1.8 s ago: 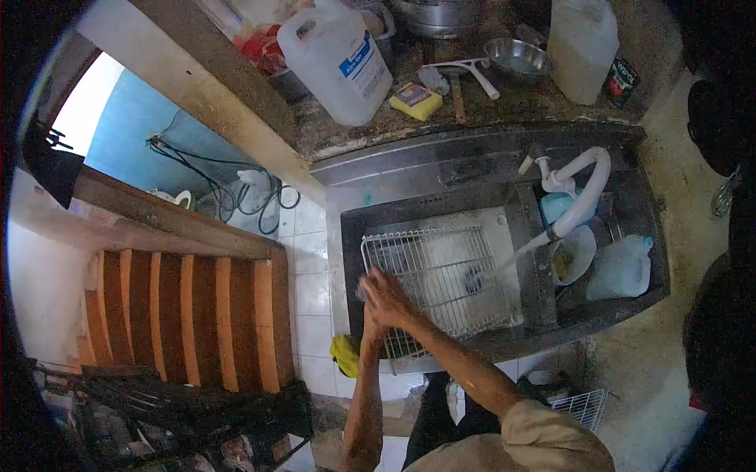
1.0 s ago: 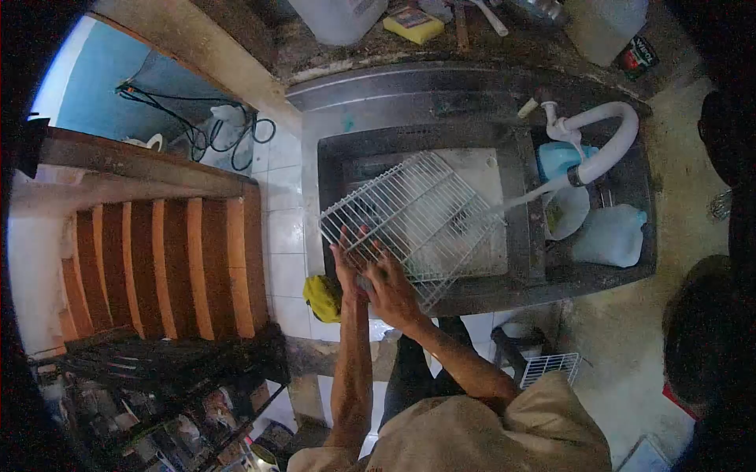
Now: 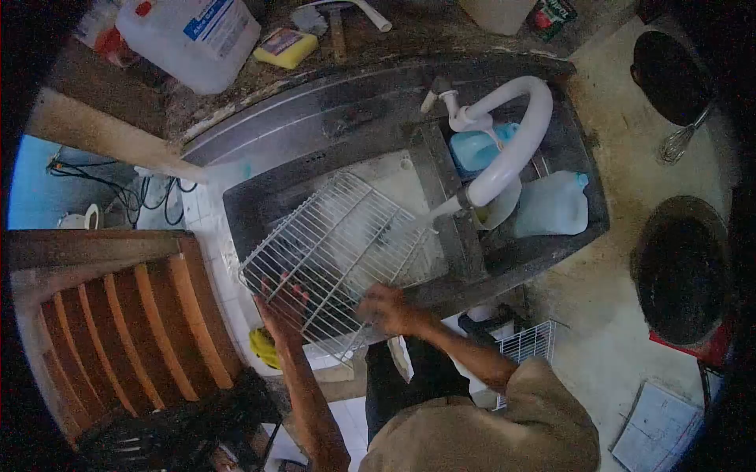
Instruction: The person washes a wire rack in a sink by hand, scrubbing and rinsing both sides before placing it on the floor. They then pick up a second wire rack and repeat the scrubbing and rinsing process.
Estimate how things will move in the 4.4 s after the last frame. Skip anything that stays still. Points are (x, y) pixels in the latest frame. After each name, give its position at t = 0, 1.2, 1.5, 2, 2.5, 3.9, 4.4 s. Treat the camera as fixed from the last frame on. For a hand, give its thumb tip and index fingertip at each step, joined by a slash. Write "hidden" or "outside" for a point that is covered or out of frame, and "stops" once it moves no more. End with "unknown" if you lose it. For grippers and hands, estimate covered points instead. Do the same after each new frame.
white wire rack: (334, 260) (341, 258) (330, 253) (330, 251) (354, 263) (389, 218) (356, 215)
small grey scouring pad: (361, 312) (381, 287) (382, 223) (390, 184) hidden hidden hidden
left hand: (255, 296)/(269, 274) (256, 287)/(267, 267) (254, 284)/(266, 265) (252, 284)/(267, 268) (277, 258)/(297, 250) (389, 184)/(388, 162) (402, 214)/(365, 184)
right hand: (380, 314)/(368, 301) (395, 289)/(389, 275) (377, 235)/(380, 226) (380, 195)/(381, 181) (447, 237)/(454, 217) (377, 171)/(373, 167) (348, 160)/(349, 158)

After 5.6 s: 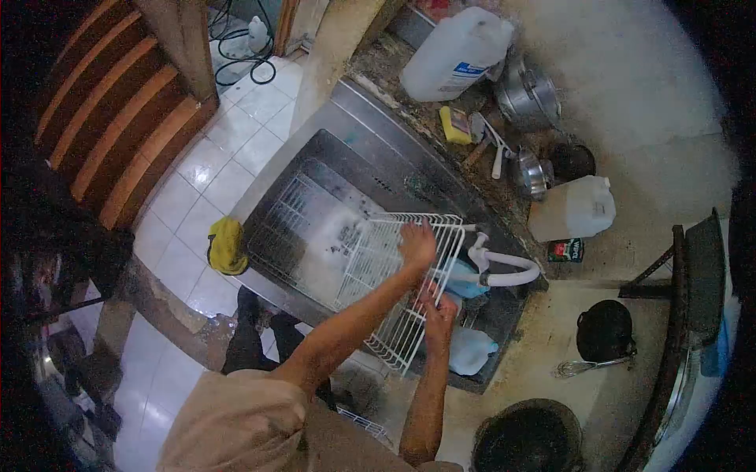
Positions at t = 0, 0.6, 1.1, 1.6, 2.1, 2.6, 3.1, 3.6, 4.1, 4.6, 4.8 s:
white wire rack: (402, 283) (346, 268) (388, 286) (433, 318) (436, 312) (377, 233) (448, 274) (485, 328) (470, 253) (416, 231) (412, 228)
left hand: (431, 226)/(414, 227) (421, 264)/(413, 249) (459, 283)/(441, 265) (427, 268)/(421, 253) (376, 233)/(367, 241) (315, 198)/(321, 201) (395, 266)/(391, 254) (429, 305)/(418, 292) (415, 223)/(420, 232) (354, 180)/(356, 177) (376, 182)/(376, 180)
right hand: (429, 294)/(426, 288) (414, 299)/(415, 289) (406, 335)/(414, 323) (447, 358)/(455, 344) (465, 362)/(469, 351) (408, 261)/(409, 259) (433, 260)/(427, 249) (429, 261)/(419, 255) (417, 268)/(413, 248) (419, 253)/(417, 244) (419, 263)/(422, 261)

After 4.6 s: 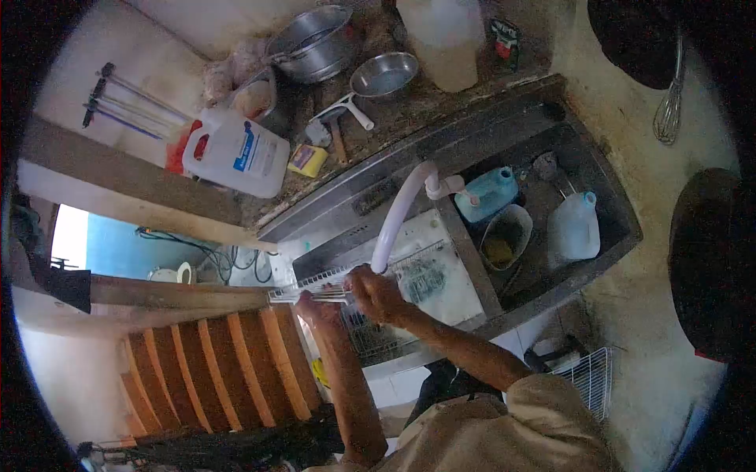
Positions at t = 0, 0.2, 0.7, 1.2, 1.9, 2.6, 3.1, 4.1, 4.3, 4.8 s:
white wire rack: (325, 289) (327, 287) (324, 307) (378, 343) (452, 384) (574, 396) (564, 394) (583, 382) stops
white wire rack: (378, 330) (378, 330) hidden hidden hidden hidden hidden (366, 311) (373, 308) (382, 282)
left hand: (300, 291)/(306, 282) (287, 294)/(296, 284) (261, 345)/(274, 329) (285, 366)/(294, 365) (354, 350)/(362, 345) (566, 372)/(568, 364) (556, 386)/(566, 374) (357, 324)/(356, 325) (361, 325)/(359, 328) (368, 297)/(371, 294)
right hand: (358, 286)/(356, 278) (405, 262)/(407, 256) (413, 281)/(413, 277) (456, 337)/(456, 334) (503, 450)/(517, 434) (563, 442)/(563, 441) (565, 430)/(572, 434) (450, 349)/(449, 340) (428, 344)/(432, 337) (399, 262)/(399, 261)

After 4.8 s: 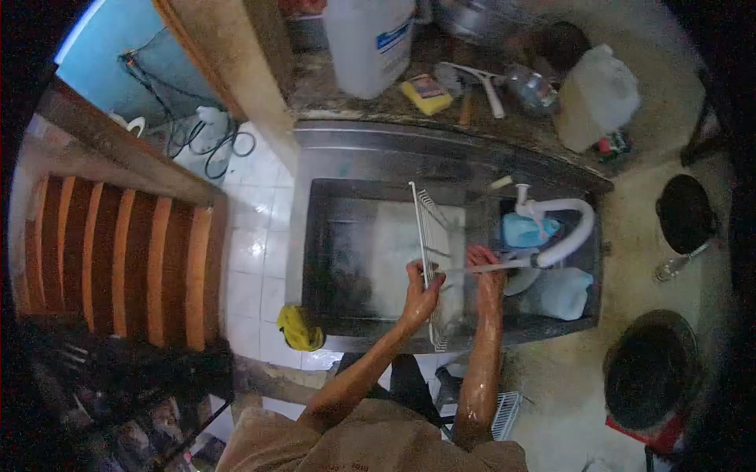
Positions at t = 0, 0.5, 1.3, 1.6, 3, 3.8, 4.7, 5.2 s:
white wire rack: (432, 260) (483, 239) (392, 269) (386, 268) (403, 286) (382, 273) (385, 268) (381, 267)
small grey scouring pad: hidden hidden hidden hidden (343, 264) (419, 234) (381, 259) (368, 261)
left hand: (440, 274)/(434, 269) (497, 260)/(489, 245) (342, 277)/(335, 273) (339, 272)/(340, 278) (351, 291)/(347, 281) (336, 270)/(347, 282) (332, 264)/(339, 273) (335, 262)/(339, 269)
right hand: (479, 254)/(472, 251) (495, 284)/(489, 272) (518, 263)/(520, 261) (518, 276)/(521, 268) (340, 263)/(342, 251) (412, 235)/(420, 233) (383, 260)/(384, 257) (364, 263)/(373, 258)

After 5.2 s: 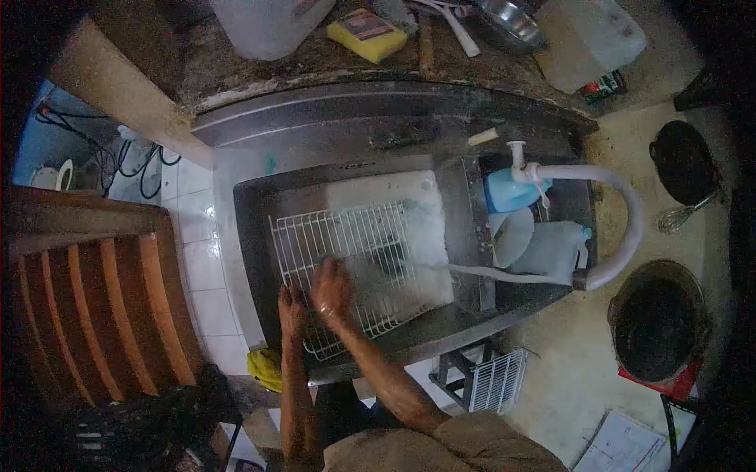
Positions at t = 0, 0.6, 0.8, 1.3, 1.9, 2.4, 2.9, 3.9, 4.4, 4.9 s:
white wire rack: (348, 274) (344, 281) (354, 278) (356, 278) (352, 277) (358, 287) (368, 301) (353, 293) (346, 277) (427, 261)
small grey scouring pad: (331, 269) (367, 297) (306, 334) (333, 335) (396, 303) (431, 276) (427, 247) (287, 240) (351, 328) (433, 273)
left hand: (291, 285)/(298, 288) (291, 288)/(296, 295) (288, 279)/(293, 286) (287, 284)/(292, 283) (281, 277)/(282, 274) (286, 290)/(292, 290) (284, 304)/(294, 299) (287, 291)/(298, 286) (286, 279)/(302, 280) (404, 290)/(410, 269)
right hand: (327, 273)/(337, 263) (360, 303)/(371, 290) (320, 346)/(311, 330) (347, 348)/(340, 339) (387, 317)/(389, 305) (427, 284)/(423, 268) (428, 264)/(424, 250) (288, 259)/(291, 253) (364, 334)/(358, 318) (414, 287)/(426, 266)

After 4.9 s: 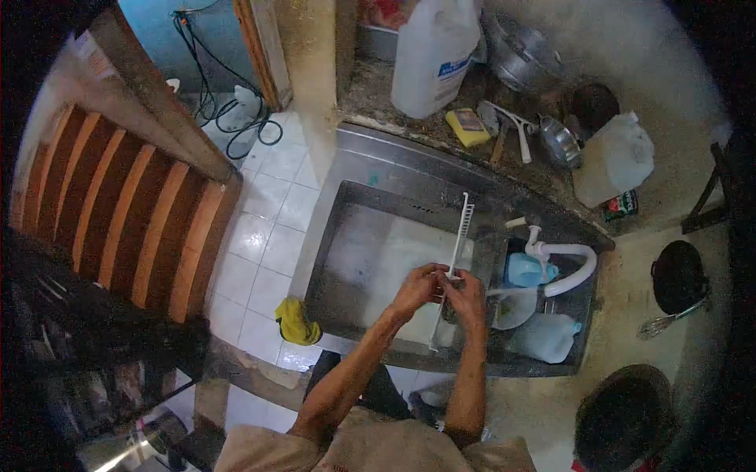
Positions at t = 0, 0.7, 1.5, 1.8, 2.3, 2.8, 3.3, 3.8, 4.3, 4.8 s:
white wire rack: (454, 269) (440, 259) (390, 265) (402, 265) (408, 267) (396, 262) (407, 273) (411, 277) (418, 278) (419, 279)
small grey scouring pad: (454, 281) (500, 265) (443, 295) (387, 274) (415, 282) (430, 298) (353, 317) (365, 310) (389, 312) (456, 310)
left hand: (435, 278)/(442, 270) (364, 267)/(367, 270) (352, 275)/(349, 264) (368, 282)/(363, 269) (367, 288)/(360, 274) (359, 285)/(348, 273) (365, 281)/(362, 266) (353, 265)/(361, 254) (354, 258)/(366, 251) (366, 255)/(372, 251)
right hand: (440, 282)/(450, 277) (501, 275)/(501, 258) (434, 292)/(446, 286) (388, 279)/(392, 275) (401, 287)/(409, 281) (419, 297)/(428, 295) (367, 333)/(366, 322) (376, 327)/(376, 313) (401, 326)/(406, 314) (458, 321)/(464, 308)

